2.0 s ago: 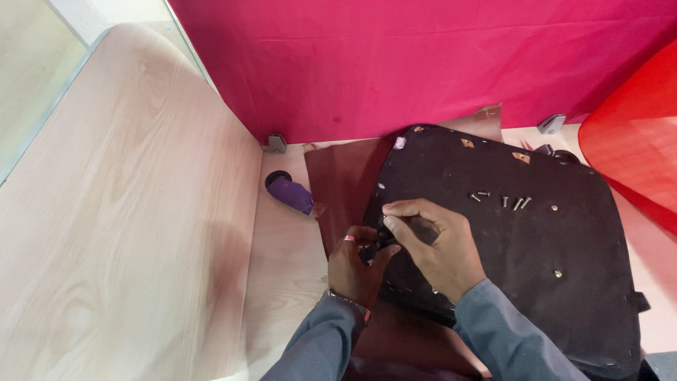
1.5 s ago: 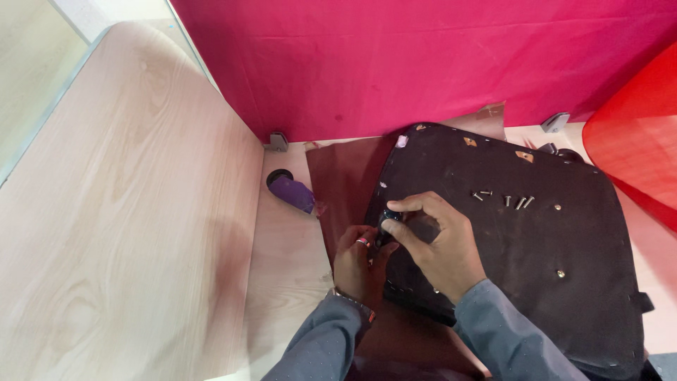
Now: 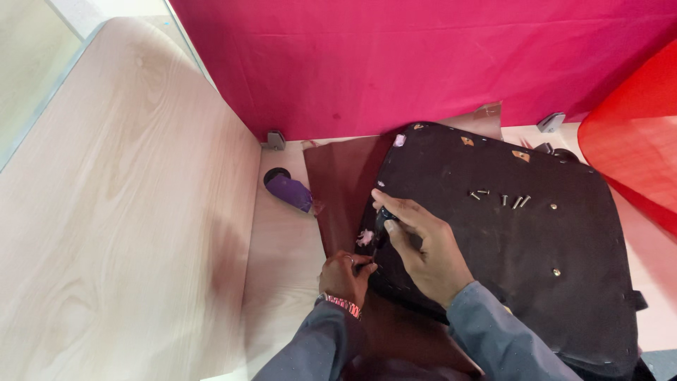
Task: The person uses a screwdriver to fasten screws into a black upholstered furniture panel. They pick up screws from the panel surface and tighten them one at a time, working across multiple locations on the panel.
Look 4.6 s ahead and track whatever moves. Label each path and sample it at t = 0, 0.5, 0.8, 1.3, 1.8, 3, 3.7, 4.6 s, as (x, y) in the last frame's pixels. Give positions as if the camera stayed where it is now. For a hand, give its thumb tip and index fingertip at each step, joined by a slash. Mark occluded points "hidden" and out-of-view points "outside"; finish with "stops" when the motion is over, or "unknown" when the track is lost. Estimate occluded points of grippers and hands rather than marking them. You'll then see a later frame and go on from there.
black-handled screwdriver: (381, 231) (384, 228) (381, 230) (378, 224) (369, 226) (369, 225) (373, 224) (423, 216)
right hand: (391, 227)/(376, 193) (378, 223)/(380, 201) (381, 221)/(380, 203) (381, 220)/(377, 196) (366, 231)/(365, 207) (362, 228)/(361, 201) (361, 227)/(375, 202) (414, 219)/(420, 192)

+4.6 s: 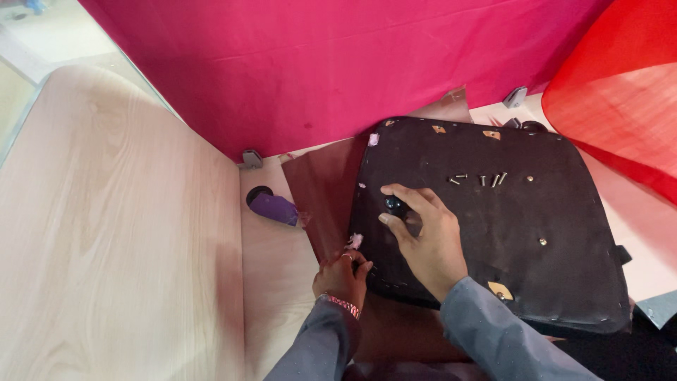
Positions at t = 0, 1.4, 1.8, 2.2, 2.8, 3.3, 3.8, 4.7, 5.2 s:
black-handled screwdriver: (392, 213) (461, 216) (471, 223) (480, 231) (539, 230) (539, 204) (536, 200) (533, 206) (531, 207)
short metal screw: (454, 181) (454, 181) (454, 181) (454, 181) (454, 181) (454, 181) (436, 185) hidden hidden
left hand: (370, 263)/(361, 266) (373, 266)/(364, 246) (378, 264)/(356, 236) (354, 241)/(348, 242) (406, 217)/(404, 204) (447, 194)/(447, 171) (439, 190)/(433, 187) (418, 220)/(421, 216) (421, 221)/(424, 221)
right hand: (384, 217)/(386, 189) (471, 206)/(491, 188) (487, 215)/(512, 201) (496, 229)/(523, 218) (552, 224)/(582, 205) (551, 197)/(580, 175) (551, 189)/(577, 170) (548, 197)/(572, 177) (541, 197)/(564, 175)

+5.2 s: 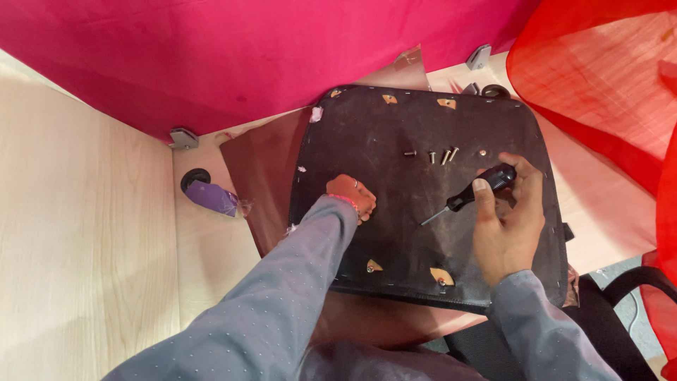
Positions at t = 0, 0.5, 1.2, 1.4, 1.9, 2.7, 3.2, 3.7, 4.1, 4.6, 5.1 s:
black-handled screwdriver: (470, 195) (447, 184) (396, 175) (392, 176) (394, 170) (383, 170) (368, 171) (370, 169) stops
right hand: (480, 184)/(504, 158) (456, 175)/(477, 144) (401, 170)/(412, 139) (398, 172)/(410, 143) (400, 165)/(413, 134) (390, 165)/(391, 130) (373, 158)/(357, 138) (372, 154)/(364, 130) (370, 143)/(357, 125) (371, 155)/(365, 125) (369, 160)/(364, 131)

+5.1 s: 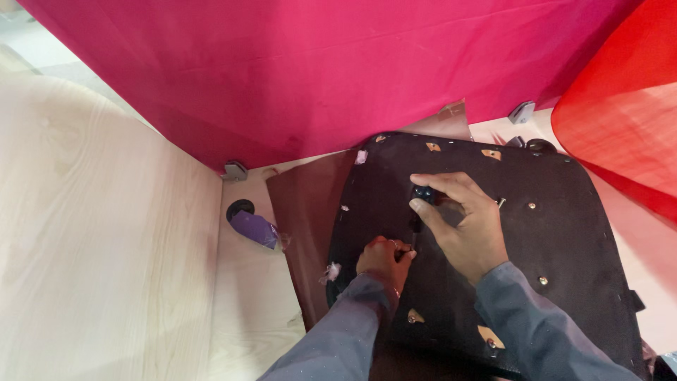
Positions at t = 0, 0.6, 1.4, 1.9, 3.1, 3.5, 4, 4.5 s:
right hand: (417, 206)/(414, 178) (436, 202)/(417, 177) (430, 198)/(421, 177) (423, 198)/(416, 176) (437, 197)/(432, 165) (432, 199)/(430, 167) (404, 214)/(399, 191) (419, 204)/(413, 180)

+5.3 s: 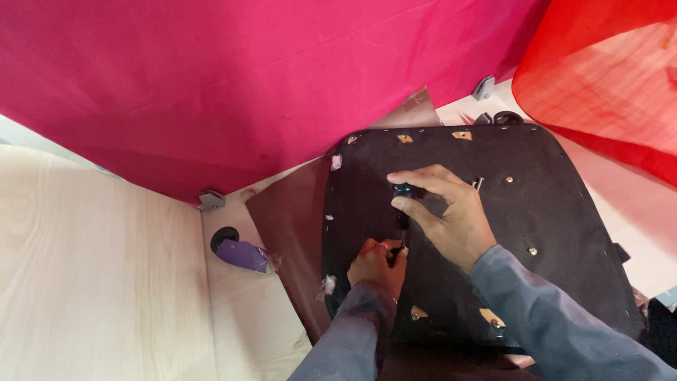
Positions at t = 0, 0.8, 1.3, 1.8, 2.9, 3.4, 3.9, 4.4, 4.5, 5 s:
right hand: (399, 203)/(391, 178) (403, 202)/(395, 182) (403, 196)/(392, 175) (406, 196)/(397, 174) (405, 195)/(395, 172) (407, 193)/(398, 172) (401, 197)/(392, 175) (400, 200)/(394, 176) (404, 197)/(396, 176) (415, 189)/(402, 165)

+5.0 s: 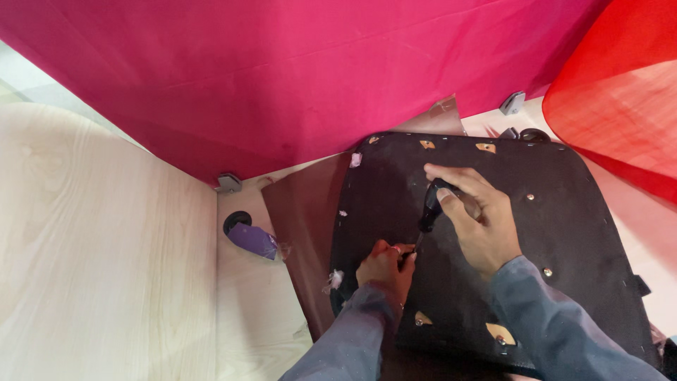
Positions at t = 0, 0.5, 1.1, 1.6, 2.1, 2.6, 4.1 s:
right hand: (439, 195)/(429, 170) (434, 200)/(422, 165) (433, 200)/(421, 173) (419, 205)/(414, 179) (416, 207)/(413, 180) (425, 200)/(420, 180) (423, 197)/(413, 179)

